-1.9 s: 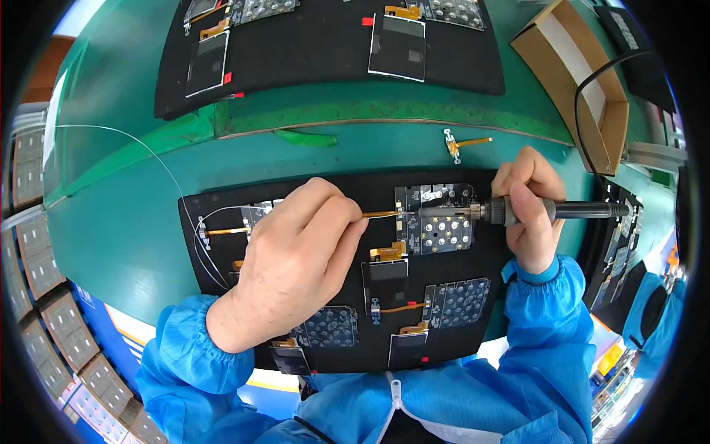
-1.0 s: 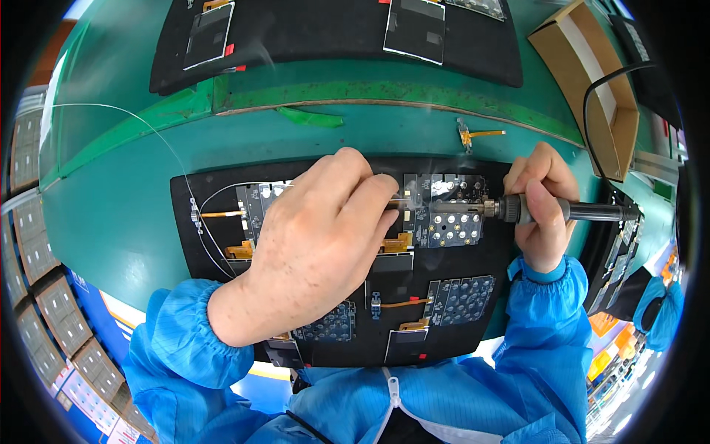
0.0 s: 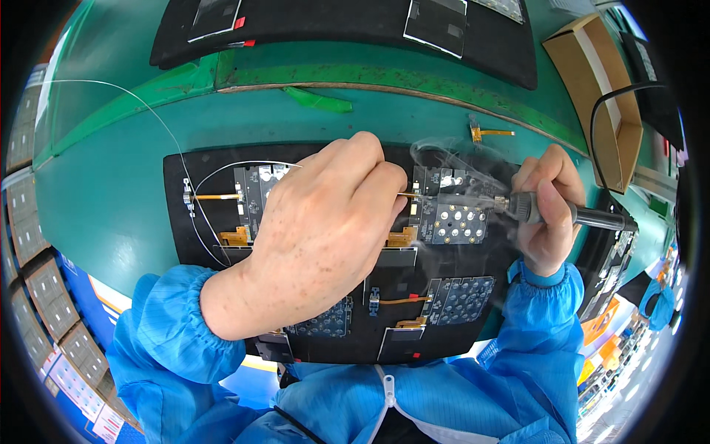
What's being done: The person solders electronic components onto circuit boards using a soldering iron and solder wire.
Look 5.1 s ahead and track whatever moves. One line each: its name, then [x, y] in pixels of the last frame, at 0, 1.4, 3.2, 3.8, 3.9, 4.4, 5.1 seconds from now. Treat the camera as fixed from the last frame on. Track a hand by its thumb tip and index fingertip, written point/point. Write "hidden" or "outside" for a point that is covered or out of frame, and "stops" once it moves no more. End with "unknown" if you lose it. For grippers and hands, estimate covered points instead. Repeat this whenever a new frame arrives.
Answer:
soldering iron: [525, 206] [527, 234] [521, 237] [522, 237] [521, 239] [520, 241] [629, 207]
solder wire: [180, 153] [179, 193] [208, 167] [211, 169] [209, 169] [210, 168] [154, 186]
left hand: [384, 203]/[391, 190] [355, 252]/[350, 246] [389, 251]/[392, 228] [390, 250]/[396, 228] [390, 251]/[394, 230] [392, 253]/[388, 235] [331, 245]/[338, 236]
right hand: [542, 186]/[533, 192] [548, 220]/[532, 217] [530, 222]/[526, 224] [532, 224]/[525, 222] [532, 224]/[525, 222] [532, 231]/[525, 226] [629, 191]/[627, 191]

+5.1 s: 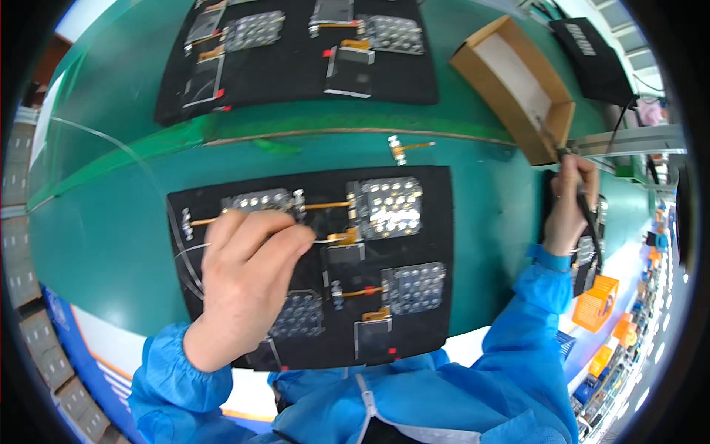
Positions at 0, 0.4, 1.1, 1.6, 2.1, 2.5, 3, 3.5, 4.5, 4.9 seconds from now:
soldering iron: [570, 172] [454, 226] [446, 231] [444, 231] [445, 232] [447, 232] [449, 234] [453, 231] [540, 205] [581, 188]
solder wire: [166, 205] [184, 192] [199, 195] [212, 194] [209, 198] [208, 196] [212, 204] [215, 207] [211, 201] [159, 217]
left hand: [297, 250]/[299, 237] [312, 253]/[307, 245] [321, 252]/[317, 247] [343, 250]/[341, 236] [350, 259]/[343, 235] [348, 265]/[340, 240] [350, 262]/[340, 240] [352, 261]/[345, 237] [350, 263]/[346, 232] [267, 262]/[281, 251]
right hand: [565, 157]/[564, 160] [464, 208]/[461, 214] [450, 214]/[453, 221] [452, 214]/[455, 219] [453, 215]/[455, 220] [455, 216]/[457, 220] [458, 219]/[458, 221] [461, 215]/[460, 218] [560, 192]/[543, 191] [581, 186]/[577, 180]

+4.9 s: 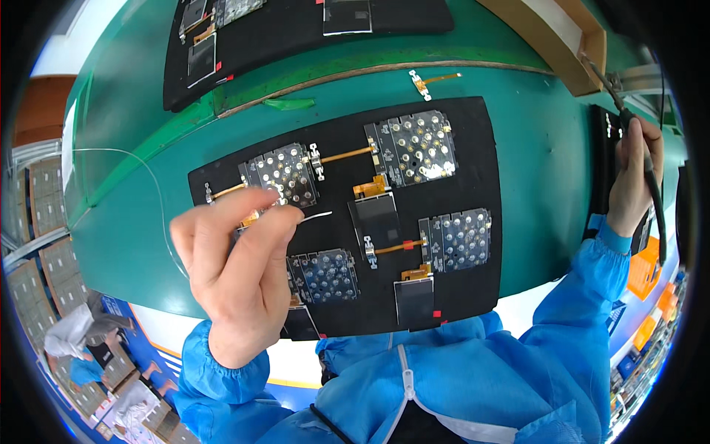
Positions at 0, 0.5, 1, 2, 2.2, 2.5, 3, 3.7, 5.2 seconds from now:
soldering iron: [630, 124] [515, 212] [510, 222] [509, 222] [511, 223] [512, 221] [514, 222] [517, 222] [514, 249]
solder wire: [159, 194] [234, 180] [239, 207] [264, 201] [266, 202] [269, 207] [270, 210] [271, 214] [258, 218]
left hand: [280, 224]/[288, 209] [363, 264]/[362, 260] [377, 258]/[374, 253] [400, 247]/[403, 238] stops
right hand: [630, 122]/[625, 116] [531, 189]/[518, 197] [520, 205]/[516, 206] [519, 205]/[519, 208] [523, 205]/[521, 208] [525, 204]/[519, 204] [526, 201]/[520, 201] [532, 202]/[522, 203] [528, 234]/[522, 234]

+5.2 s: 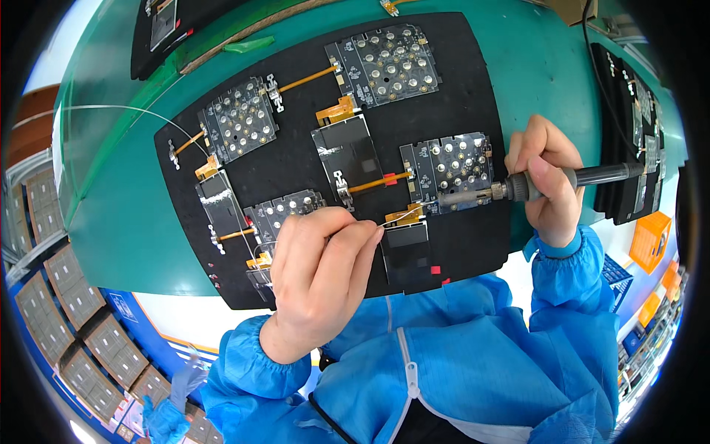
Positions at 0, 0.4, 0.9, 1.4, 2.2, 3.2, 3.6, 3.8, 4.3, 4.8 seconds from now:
solder wire: [214, 166] [220, 171] [237, 173] [252, 169] [254, 176] [257, 178] [257, 179] [255, 186] [254, 180] [251, 181]
left hand: [367, 232]/[365, 225] [365, 233]/[362, 226] [381, 222]/[380, 216] [402, 223]/[401, 210] [406, 232]/[399, 211] [402, 239]/[397, 227] [407, 232]/[402, 210] stops

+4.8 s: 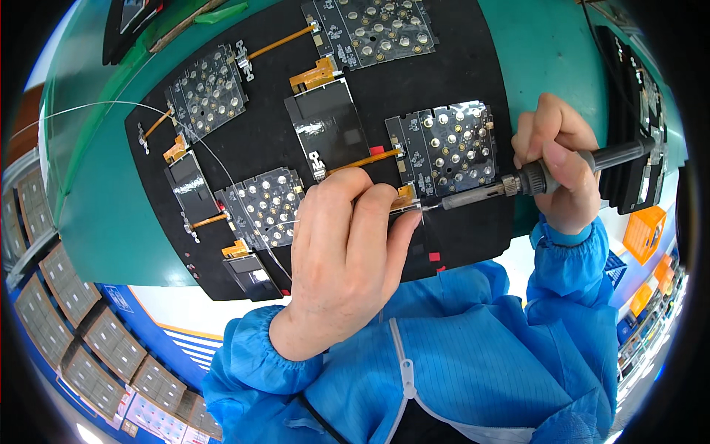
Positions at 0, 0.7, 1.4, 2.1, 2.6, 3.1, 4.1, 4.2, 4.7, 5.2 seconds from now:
soldering iron: [535, 178] [641, 66] [541, 118] [661, 143] hidden hidden hidden hidden hidden [597, 259]
solder wire: [220, 162] [90, 190] [84, 194] hidden [21, 172] outside [151, 82] [141, 96] [119, 116] [104, 239]
black foam tray with circuit boards: [308, 151] [308, 151] [305, 136] [326, 131] [612, 111] [626, 119] [643, 121] stops
black foam tray with circuit boards: [133, 20] [133, 20] [133, 20] [133, 20] [133, 20] [133, 20] outside outside outside [302, 118]
left hand: [399, 219]/[387, 191] [141, 234]/[142, 229] [193, 235]/[190, 197] [192, 252]/[179, 202] [566, 147]/[564, 75] [627, 139]/[614, 101] [137, 38]/[140, 37] [129, 37]/[136, 37] [92, 62]/[96, 41] [177, 262]/[157, 224]

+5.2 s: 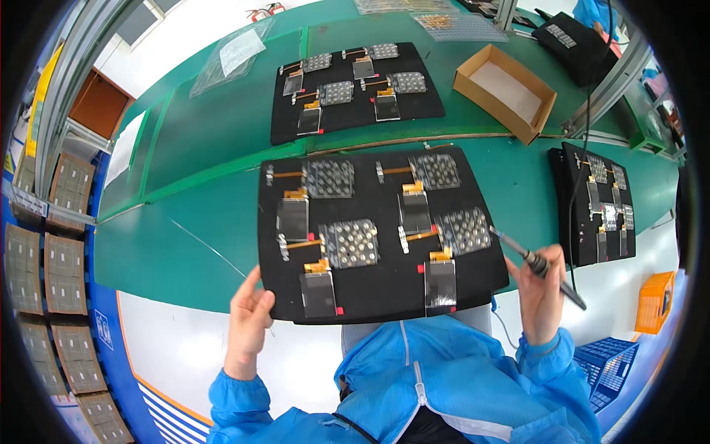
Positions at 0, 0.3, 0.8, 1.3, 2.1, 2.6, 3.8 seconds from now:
soldering iron: [537, 264] [521, 272] [552, 222] [447, 172] [417, 180] stops
solder wire: [211, 249] [203, 240] [216, 249] [225, 179] [267, 165] [280, 156] [287, 164]
black foam tray with circuit boards: [375, 231] [382, 238] [421, 233] stops
left hand: [270, 292]/[259, 263] [282, 301]/[276, 280] [334, 294]/[326, 276] [313, 199]/[317, 197] [341, 216]/[338, 201] [347, 216]/[348, 201] [352, 213]/[353, 199]
right hand: [560, 267]/[539, 262] [539, 272]/[525, 270] [566, 218]/[550, 219] [446, 170]/[457, 165] [416, 168]/[425, 173] stops

